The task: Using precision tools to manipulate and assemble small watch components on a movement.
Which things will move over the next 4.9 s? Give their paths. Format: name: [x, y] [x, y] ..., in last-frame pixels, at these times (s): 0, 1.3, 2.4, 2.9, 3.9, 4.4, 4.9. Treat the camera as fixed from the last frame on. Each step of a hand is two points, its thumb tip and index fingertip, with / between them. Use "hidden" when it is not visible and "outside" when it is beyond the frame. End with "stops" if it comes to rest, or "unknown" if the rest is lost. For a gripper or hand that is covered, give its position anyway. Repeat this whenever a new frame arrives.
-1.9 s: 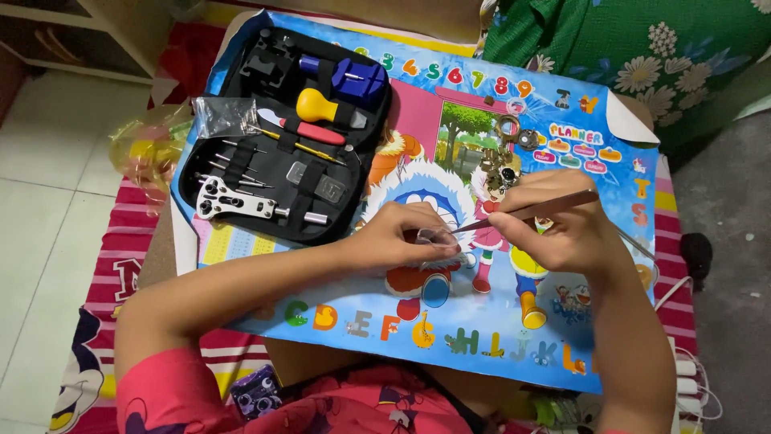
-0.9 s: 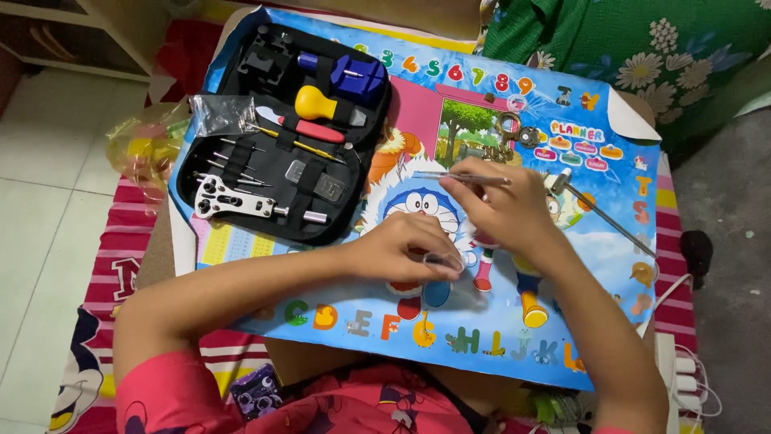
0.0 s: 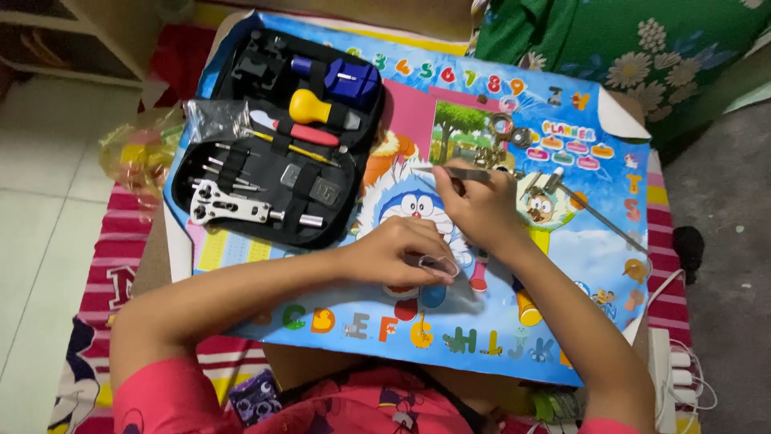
metal tweezers: [452, 172] [447, 171] [437, 165] [434, 170] [517, 210] [502, 188] [482, 188]
small clear plastic bag: [438, 270] [439, 267] [441, 288] [441, 291] [435, 234] [438, 265] [441, 284]
left hand: [454, 280]/[461, 272] [460, 284]/[461, 272] [448, 298]/[443, 287] [447, 303]/[444, 292] [449, 245]/[456, 234] [457, 272]/[461, 266] [450, 295]/[454, 288]
right hand: [437, 166]/[447, 189] [431, 170]/[451, 182] [424, 164]/[444, 187] [421, 166]/[439, 187] [484, 211]/[513, 230] [485, 183]/[516, 214] [466, 188]/[494, 205]

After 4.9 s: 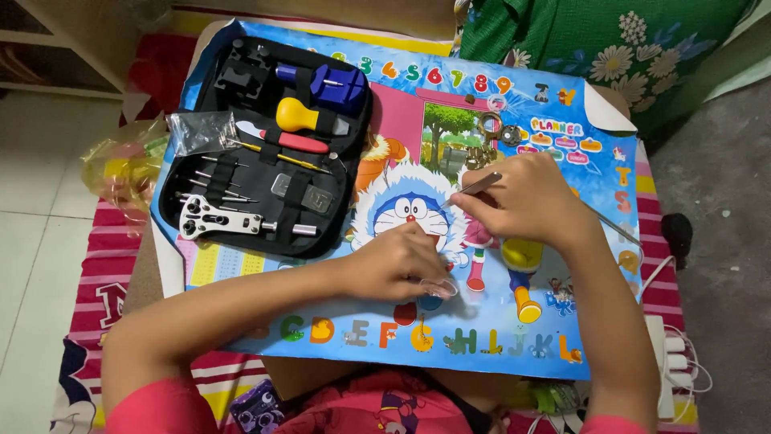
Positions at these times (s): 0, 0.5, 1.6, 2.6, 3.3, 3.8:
metal tweezers: [475, 189] [466, 194] [504, 233] [421, 183] [419, 189] [473, 168]
small clear plastic bag: [438, 288] [439, 293] [439, 270] [428, 320] [430, 319] [430, 272]
left hand: [448, 299]/[452, 291] [446, 303]/[448, 295] [451, 282]/[449, 274] [440, 339]/[435, 324] [438, 336]/[431, 321] [444, 294]/[444, 285]
right hand: [458, 190]/[487, 206] [455, 198]/[457, 209] [460, 237]/[512, 258] [406, 183]/[431, 201] [407, 183]/[428, 203] [447, 168]/[460, 208]

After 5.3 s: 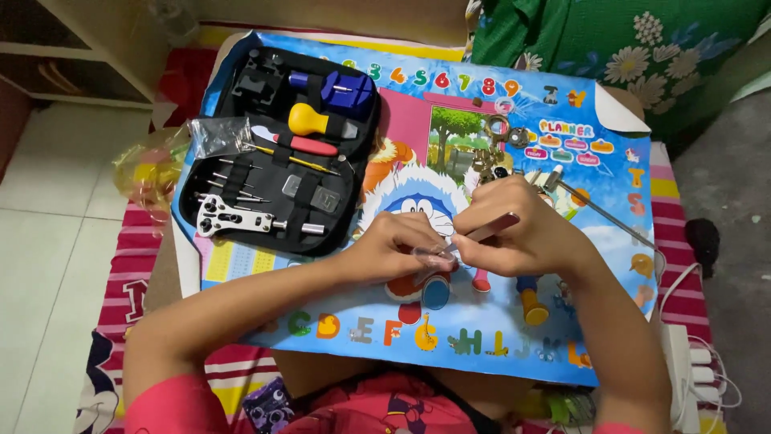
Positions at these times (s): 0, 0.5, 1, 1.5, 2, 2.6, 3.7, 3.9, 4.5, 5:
metal tweezers: [479, 233] [489, 166] [423, 182] [477, 156] [524, 221] [518, 221] [437, 176] [430, 175] [426, 188] [479, 167]
small clear plastic bag: [434, 258] [439, 296] [437, 297] [432, 276] [432, 258] [432, 262] [437, 288] [436, 290] [437, 290] [437, 276]
left hand: [449, 267]/[454, 257] [454, 310]/[455, 301] [448, 314]/[453, 302] [447, 293]/[456, 282] [448, 277]/[452, 261] [446, 270]/[454, 261] [447, 297]/[450, 290] [446, 298]/[450, 291] [446, 297]/[447, 290] [447, 283]/[451, 279]
right hand: [455, 229]/[486, 254] [462, 164]/[488, 193] [406, 181]/[436, 199] [456, 153]/[467, 194] [485, 215]/[528, 245] [482, 213]/[526, 243] [423, 170]/[443, 193] [419, 170]/[437, 193] [413, 180]/[434, 199] [451, 168]/[473, 203]

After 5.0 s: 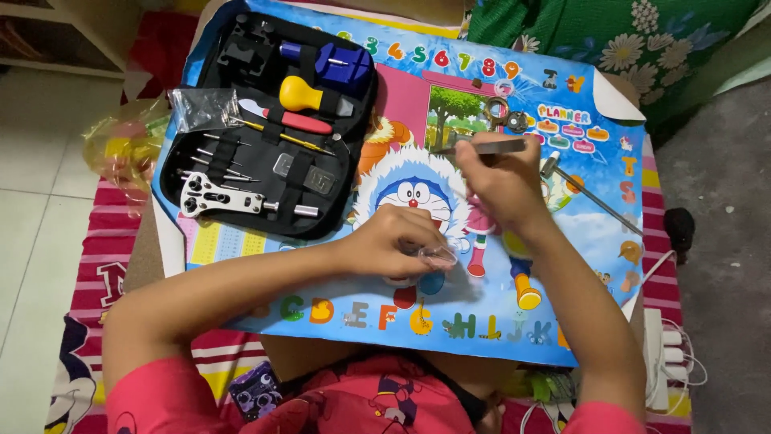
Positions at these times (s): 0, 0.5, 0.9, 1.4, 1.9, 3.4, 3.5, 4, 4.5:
metal tweezers: [482, 148] [517, 198] [491, 216] [475, 211] [435, 162] [436, 175] [439, 171] [568, 204] [519, 177]
small clear plastic bag: [437, 259] [425, 229] [429, 237] [426, 249] [430, 281] [442, 277] [442, 273] [430, 228] [432, 220]
left hand: [447, 266]/[450, 262] [443, 233]/[446, 227] [446, 247]/[448, 240] [446, 256]/[438, 258] [446, 295]/[440, 289] [441, 298]/[461, 276] [441, 293]/[457, 273] [444, 244]/[454, 220] [444, 234]/[453, 206]
right hand: [453, 149]/[474, 186] [474, 194]/[501, 235] [452, 216]/[497, 238] [448, 211]/[492, 239] [419, 155]/[444, 183] [420, 161]/[442, 186] [425, 160]/[446, 187] [530, 197]/[542, 238] [483, 186]/[545, 185]

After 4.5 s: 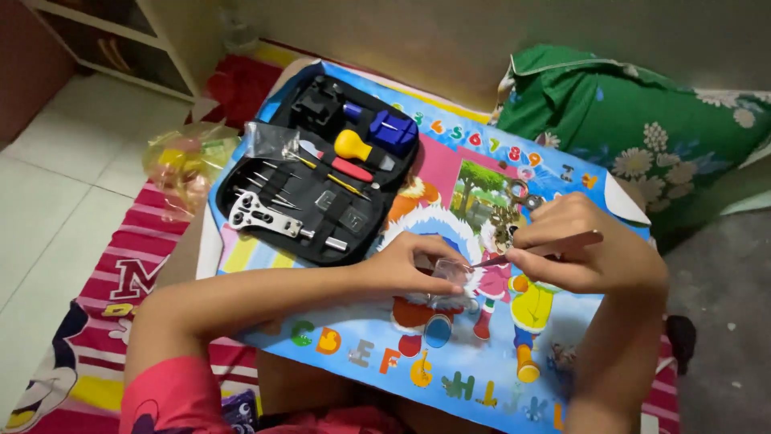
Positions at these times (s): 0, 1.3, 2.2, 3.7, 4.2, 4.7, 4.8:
metal tweezers: [536, 251] [501, 265] [548, 204] [499, 237] [465, 252] [484, 239] [487, 236]
small clear plastic bag: [448, 276] [441, 281] [455, 293] [432, 283] [431, 283] [438, 276] [438, 272]
left hand: [457, 291]/[469, 267] [457, 279]/[461, 278] [445, 325]/[470, 251] [433, 267]/[434, 265] [428, 267]/[426, 266] [435, 254]/[433, 249] [437, 250]/[437, 244]
right hand: [504, 252]/[558, 262] [484, 268]/[529, 287] [534, 205]/[546, 216] [476, 258]/[482, 267] [452, 286]/[457, 278] [465, 264]/[466, 261] [464, 262]/[467, 259]

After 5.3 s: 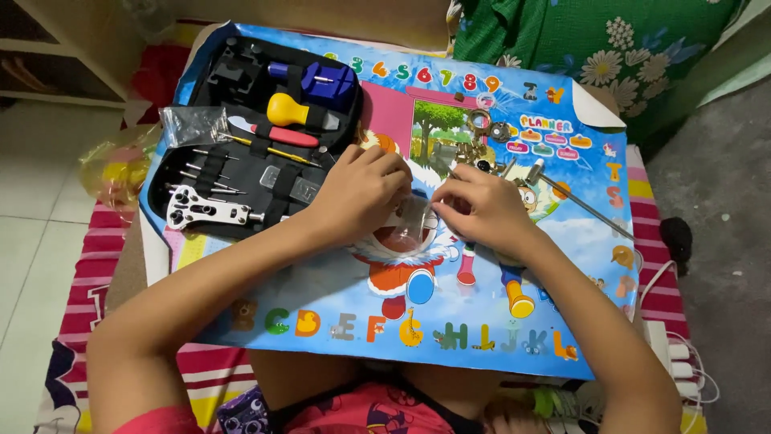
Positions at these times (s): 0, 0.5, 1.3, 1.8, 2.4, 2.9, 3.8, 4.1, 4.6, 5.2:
metal tweezers: [443, 172] [443, 170] [453, 166] [460, 165] [462, 147] [448, 158] [490, 171] [499, 173] [471, 193] [475, 186]
small clear plastic bag: [412, 219] [415, 185] [422, 182] [422, 181] [428, 185] [417, 232] [355, 148] [356, 138] [379, 176] [388, 201]
bunch of small metal watch pins: [406, 235] [410, 200] [419, 211] stops
left hand: [402, 191]/[399, 189] [407, 152]/[404, 159] [414, 143]/[411, 155] [412, 134]/[408, 153] [388, 187]/[433, 214] [421, 248]/[423, 235] [364, 172]/[368, 137] [367, 152]/[361, 128] [396, 194]/[394, 161] [402, 212]/[397, 188]
right hand: [436, 203]/[436, 202] [439, 168]/[454, 188] [455, 156]/[471, 183] [461, 153]/[478, 186] [444, 180]/[450, 176] [433, 202]/[438, 192] [466, 181]/[529, 127] [466, 179]/[466, 176] [439, 188]/[433, 181] [450, 180]/[448, 176]

